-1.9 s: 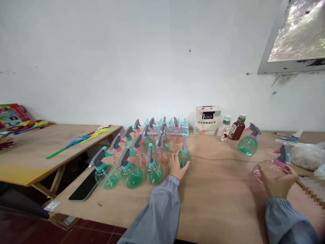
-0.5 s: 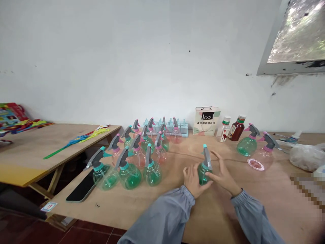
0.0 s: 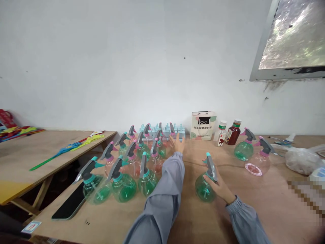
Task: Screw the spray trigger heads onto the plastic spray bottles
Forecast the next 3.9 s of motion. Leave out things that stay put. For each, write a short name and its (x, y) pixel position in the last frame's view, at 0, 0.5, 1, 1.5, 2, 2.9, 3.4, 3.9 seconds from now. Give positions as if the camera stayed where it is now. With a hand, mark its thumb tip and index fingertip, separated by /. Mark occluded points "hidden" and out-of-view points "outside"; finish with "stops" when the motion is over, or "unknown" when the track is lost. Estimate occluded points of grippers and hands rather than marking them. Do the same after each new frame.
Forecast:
green spray bottle: (206, 184) (207, 183) (206, 188) (202, 187) (201, 187) (235, 178) (257, 178) (278, 178)
pink spray bottle: (174, 138) (179, 146) (174, 170) stops
left hand: (182, 137)/(179, 133) (184, 149)/(184, 144) (182, 176)/(183, 168) (181, 177)/(184, 169) stops
right hand: (203, 175)/(203, 160) (207, 169)/(202, 158) (209, 160)/(198, 160) (207, 163)/(198, 163) (206, 163)/(199, 164) (240, 166)/(237, 160) unknown

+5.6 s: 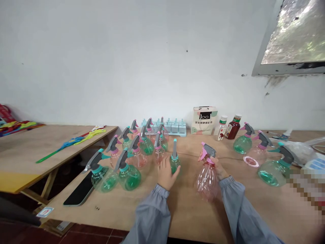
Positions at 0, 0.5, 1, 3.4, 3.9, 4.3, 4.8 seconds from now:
pink spray bottle: hidden (206, 176) (202, 176) (300, 193) stops
green spray bottle: (175, 161) (176, 160) (177, 160) (184, 166) (190, 170) (197, 174) (195, 175)
pink spray bottle: (158, 152) (158, 152) (158, 152) (158, 152) (158, 152) (159, 150) (166, 155)
left hand: (177, 165)/(170, 156) (179, 164)/(172, 155) (179, 166)/(172, 155) (187, 176)/(181, 158) (180, 169)/(172, 154) (165, 154)/(153, 146) (172, 161)/(162, 151)

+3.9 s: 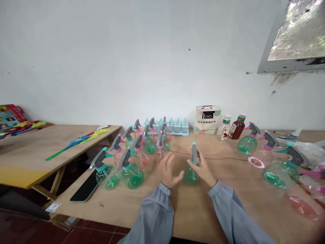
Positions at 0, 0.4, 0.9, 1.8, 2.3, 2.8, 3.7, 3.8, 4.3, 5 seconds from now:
green spray bottle: (192, 170) (199, 175) (197, 175) (198, 174) (196, 171) (218, 162) (218, 157) (218, 157) (222, 153) (233, 141)
pink spray bottle: (161, 151) (162, 150) (169, 155) stops
left hand: (183, 169)/(174, 153) (168, 154)/(156, 146) (174, 161)/(164, 151) (175, 161)/(165, 150) stops
right hand: (188, 160)/(191, 150) (202, 155)/(194, 149) (201, 153)/(196, 154) (202, 153)/(198, 153) (203, 151)/(199, 151) (216, 150)/(217, 148) (210, 165)/(223, 155) (210, 165)/(225, 157) (216, 158)/(231, 155) (225, 146)/(242, 148)

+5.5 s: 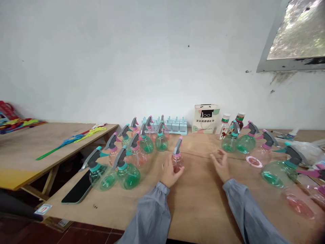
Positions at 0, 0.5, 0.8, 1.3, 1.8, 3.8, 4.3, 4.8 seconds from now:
pink spray bottle: (177, 159) (193, 170) (192, 171) (198, 175) (199, 178) hidden (243, 153) (245, 153)
green spray bottle: (161, 140) (161, 140) (160, 138) (168, 147) (171, 152) (171, 154) stops
left hand: (182, 167)/(173, 153) (108, 146)/(66, 146) (165, 139)/(153, 132) (173, 153)/(163, 145) (175, 158)/(166, 148) (176, 159)/(167, 148) (175, 159)/(167, 148) (177, 160)/(169, 148)
right hand: (212, 154)/(219, 149) (191, 159)/(195, 148) (190, 159)/(191, 149) (201, 153)/(194, 153) (203, 154)/(195, 155) unknown

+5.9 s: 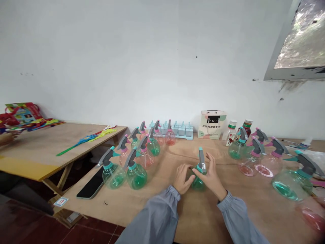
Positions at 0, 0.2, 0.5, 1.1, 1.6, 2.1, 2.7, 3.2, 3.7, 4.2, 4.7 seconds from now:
green spray bottle: (200, 175) (199, 175) (198, 175) (198, 175) (200, 175) (204, 176) (202, 182) (204, 185) (201, 184) (207, 185) (204, 182)
pink spray bottle: (170, 136) (170, 136) (169, 134) (171, 139) (176, 153) (176, 158) stops
left hand: (194, 174)/(193, 167) (179, 154)/(179, 150) (175, 137)/(174, 131) (176, 143)/(176, 137) (181, 160)/(181, 153) (180, 165)/(182, 158) stops
right hand: (194, 167)/(205, 153) (192, 168)/(198, 154) (194, 167)/(198, 151) (194, 165)/(195, 155) (198, 162)/(200, 152) (208, 158)/(204, 156) (209, 158)/(200, 156) (211, 157)/(196, 159) (209, 160)/(198, 162) (214, 157)/(204, 159) (213, 158)/(206, 159)

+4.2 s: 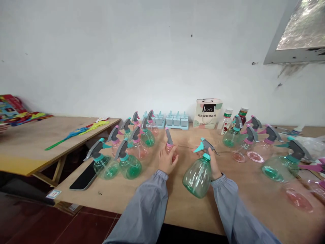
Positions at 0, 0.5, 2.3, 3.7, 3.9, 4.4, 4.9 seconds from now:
green spray bottle: (199, 174) (196, 170) (257, 165) stops
pink spray bottle: (169, 147) (170, 148) (180, 152) (195, 169) (194, 171) (193, 174) (194, 172)
green spray bottle: (129, 164) (129, 164) (129, 164) (150, 163) (167, 151) (169, 146) (169, 146)
left hand: (176, 155)/(175, 146) (176, 156)/(176, 147) (185, 164)/(188, 153) (153, 165)/(144, 156) (169, 154)/(162, 144) (172, 150)/(164, 139) (172, 150)/(164, 139)

